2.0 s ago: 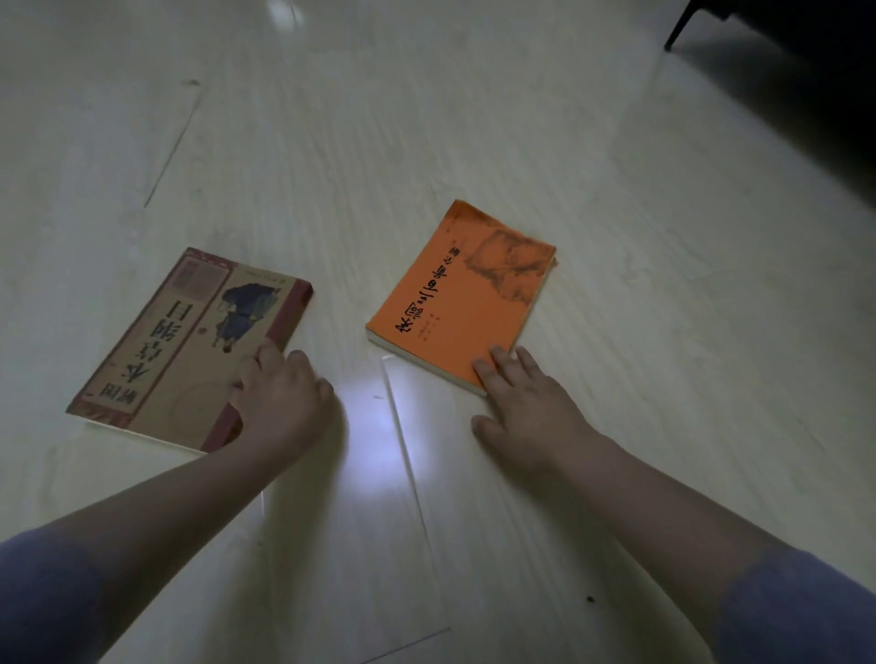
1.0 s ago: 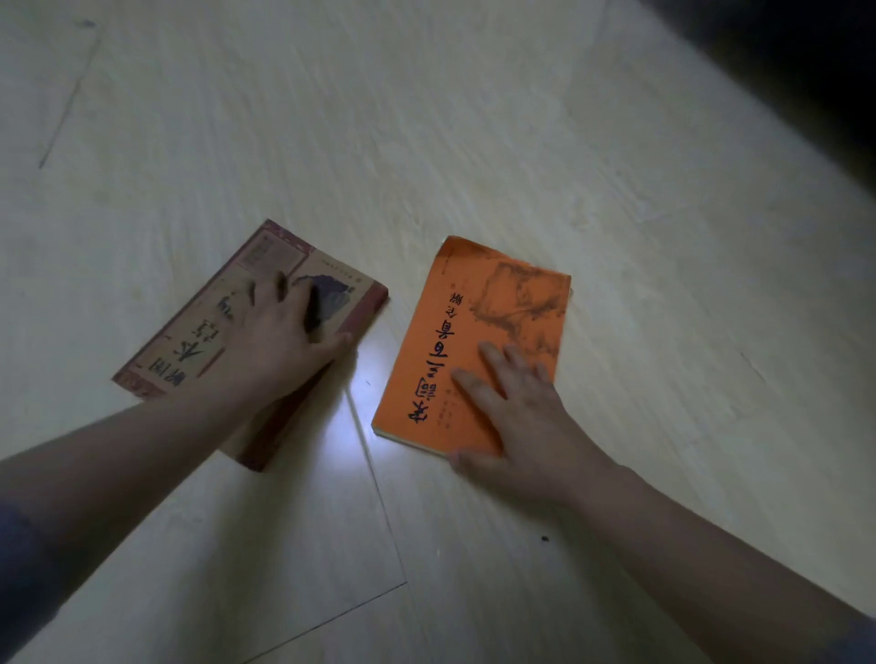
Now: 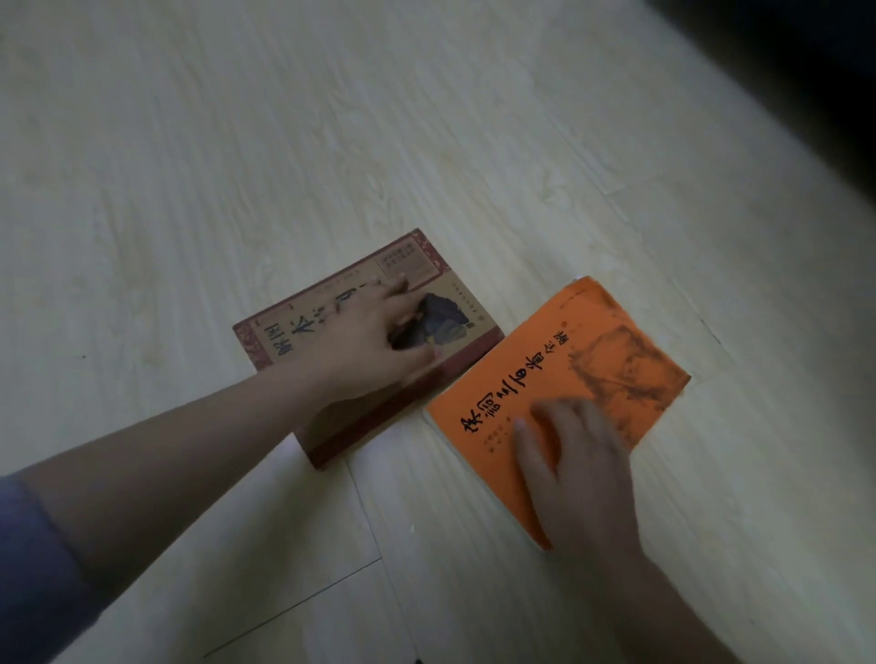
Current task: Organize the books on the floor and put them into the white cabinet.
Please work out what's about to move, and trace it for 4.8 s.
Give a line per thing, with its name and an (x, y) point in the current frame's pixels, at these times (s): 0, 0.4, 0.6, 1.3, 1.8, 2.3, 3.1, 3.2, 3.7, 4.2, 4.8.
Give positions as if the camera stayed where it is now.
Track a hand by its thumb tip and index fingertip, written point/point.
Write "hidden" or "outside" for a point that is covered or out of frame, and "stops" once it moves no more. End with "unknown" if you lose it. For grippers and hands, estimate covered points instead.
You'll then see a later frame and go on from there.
tan book with dark red spine: (367, 345) (357, 342) (358, 348) (556, 389) (543, 390) (499, 375) (485, 408) (489, 408) (511, 399) (545, 362) (551, 371)
orange book: (558, 404) (545, 418) (545, 418) (545, 418) (545, 418) (442, 430) (489, 537) (518, 544) (524, 263) (600, 225) (616, 232)
left hand: (443, 342)/(425, 279) (306, 380)/(252, 351) (282, 364)/(259, 391) (497, 456)/(469, 459) (476, 444)/(456, 414) (410, 329)/(377, 293) (423, 369)/(413, 388) (423, 367)/(408, 398) (476, 371)/(449, 362) (497, 355)/(471, 300) (487, 378)/(463, 337)
right hand: (517, 416)/(528, 400) (435, 322)/(452, 315) (439, 290)/(457, 301) (637, 305)/(627, 304) (622, 323)/(623, 341) (593, 329)/(629, 308) (531, 373)/(531, 398) (523, 375)/(520, 397) (543, 397)/(552, 371) (571, 383)/(598, 335) (560, 393)/(600, 352)

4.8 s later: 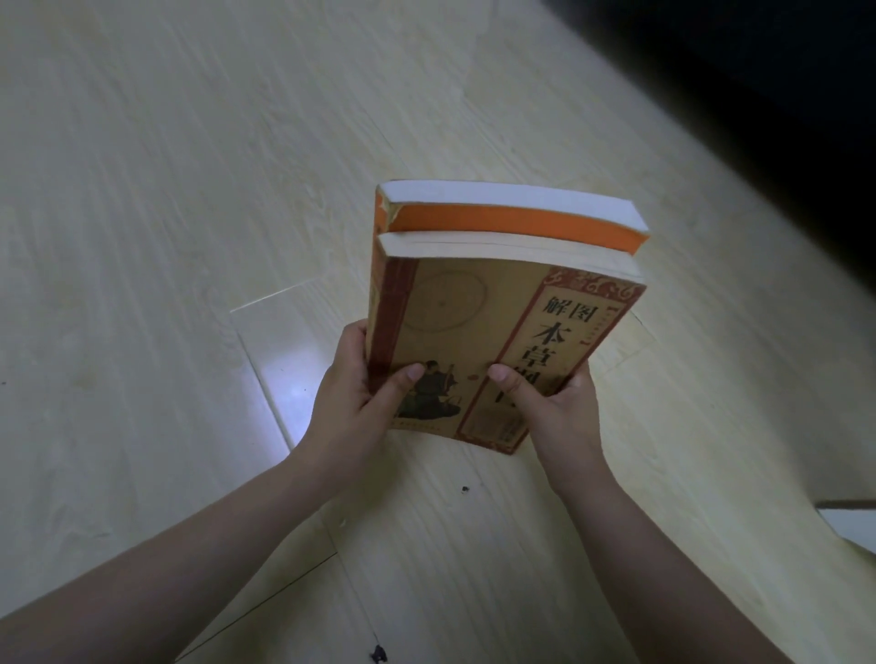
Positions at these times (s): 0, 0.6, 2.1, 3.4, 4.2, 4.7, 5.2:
tan book with dark red spine: (479, 353) outside hidden hidden hidden hidden hidden
orange book: (509, 219) outside hidden hidden hidden hidden hidden
left hand: (418, 364)/(396, 329) (760, 262)/(681, 242) unknown
right hand: (489, 373)/(525, 334) (867, 295)/(848, 268) unknown

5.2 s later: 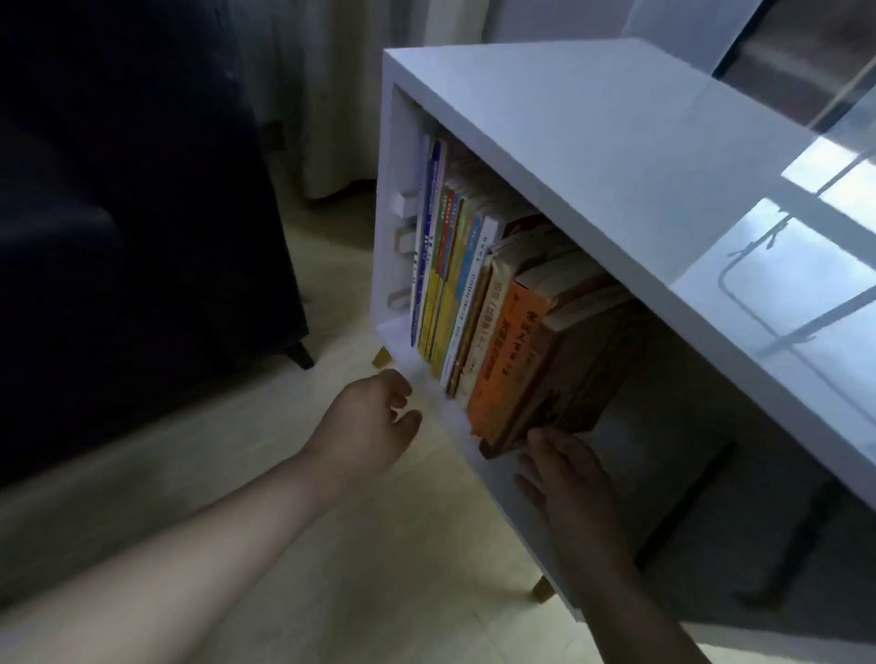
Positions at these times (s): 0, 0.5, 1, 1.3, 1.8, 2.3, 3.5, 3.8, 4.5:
tan book with dark red spine: (561, 376) (561, 376) (561, 376) (561, 376) (561, 376) (561, 376) (561, 376) (561, 376) (519, 368)
left hand: (417, 406)/(408, 387) (272, 193)/(239, 136) unknown
right hand: (523, 428)/(519, 427) (594, 127)/(553, 202) unknown

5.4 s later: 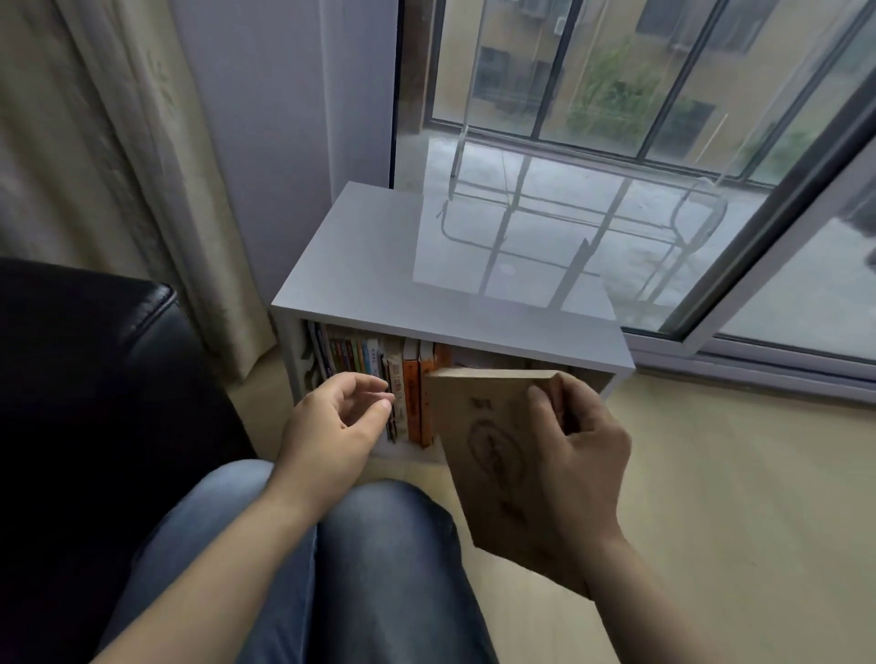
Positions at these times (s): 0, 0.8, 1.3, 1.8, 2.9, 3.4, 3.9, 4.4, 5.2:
tan book with dark red spine: (509, 472) (311, 495) (380, 533) (473, 546) (452, 550) (439, 560) (448, 585) (453, 535) (548, 459)
left hand: (385, 399)/(391, 386) (255, 378)/(283, 406) (387, 422)/(398, 444) (426, 436)/(438, 452) (367, 413)/(413, 446) (347, 415)/(398, 458) (372, 422)/(437, 474) (362, 446)/(339, 411) (489, 388)/(480, 385)
right hand: (532, 390)/(527, 384) (465, 352)/(488, 301) (475, 435)/(424, 444) (555, 455)/(498, 448) (558, 460)/(486, 452) (550, 451)/(480, 443) (564, 443)/(482, 449) (544, 483)/(517, 431) (628, 403)/(608, 363)

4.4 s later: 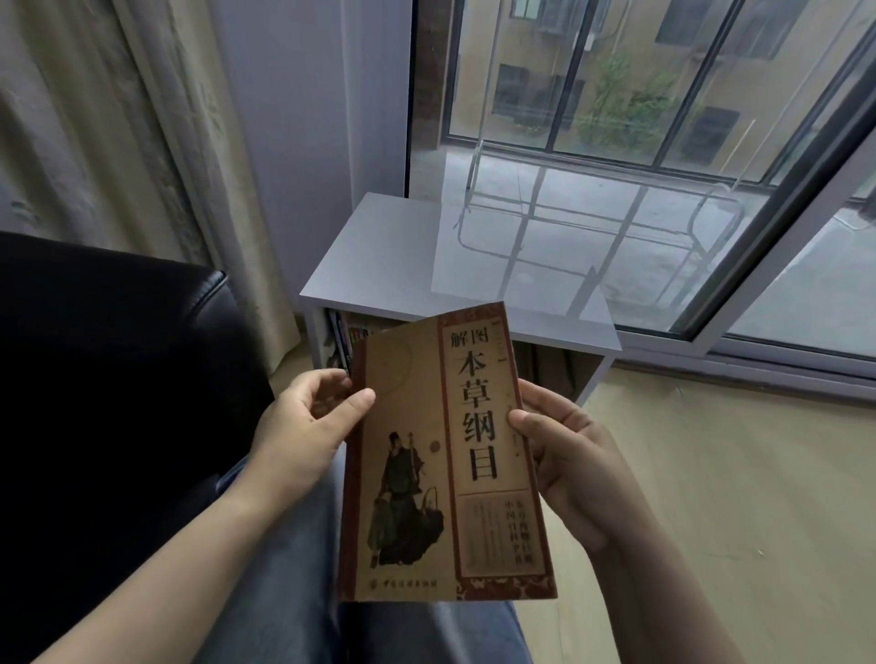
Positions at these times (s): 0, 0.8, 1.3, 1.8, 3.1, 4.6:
tan book with dark red spine: (441, 459) (518, 403) (494, 431) (471, 418) (453, 382) (455, 378)
left hand: (370, 391)/(353, 370) (469, 342)/(465, 344) (486, 394)/(471, 399) (466, 387)/(459, 394) (454, 376)/(448, 385) (436, 385)/(436, 395)
right hand: (513, 417)/(496, 383) (593, 364)/(577, 332) (496, 452)/(507, 421) (457, 470)/(477, 420) (445, 439)/(460, 397) (449, 407)/(462, 376)

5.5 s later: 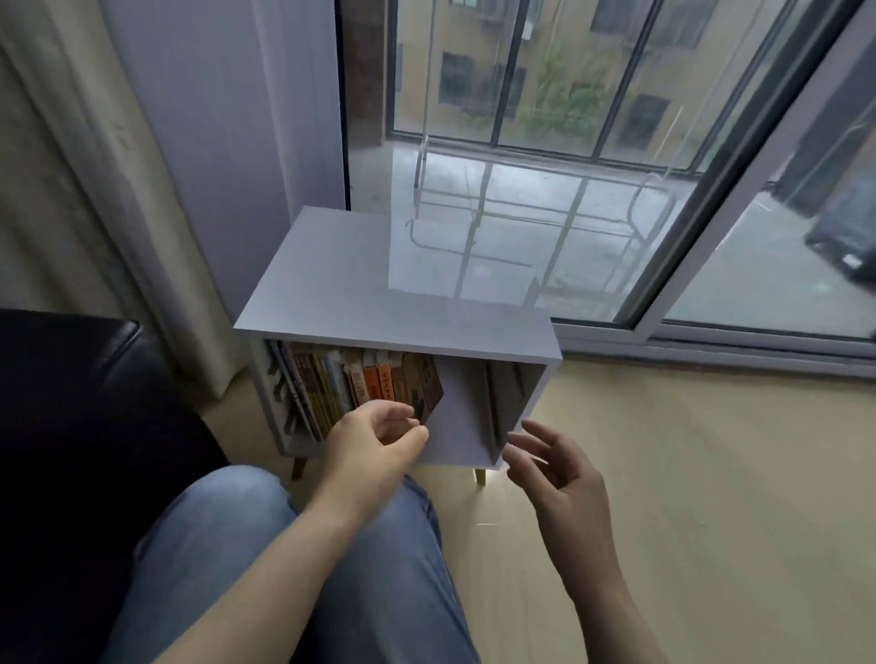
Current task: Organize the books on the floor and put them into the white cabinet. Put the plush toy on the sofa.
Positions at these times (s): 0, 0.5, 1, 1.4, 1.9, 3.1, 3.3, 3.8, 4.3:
left hand: (426, 425)/(417, 404) (422, 294)/(416, 274) (512, 5)/(499, 13) outside unknown
right hand: (507, 453)/(517, 423) (506, 308)/(507, 294) (616, 23)/(610, 51) unknown

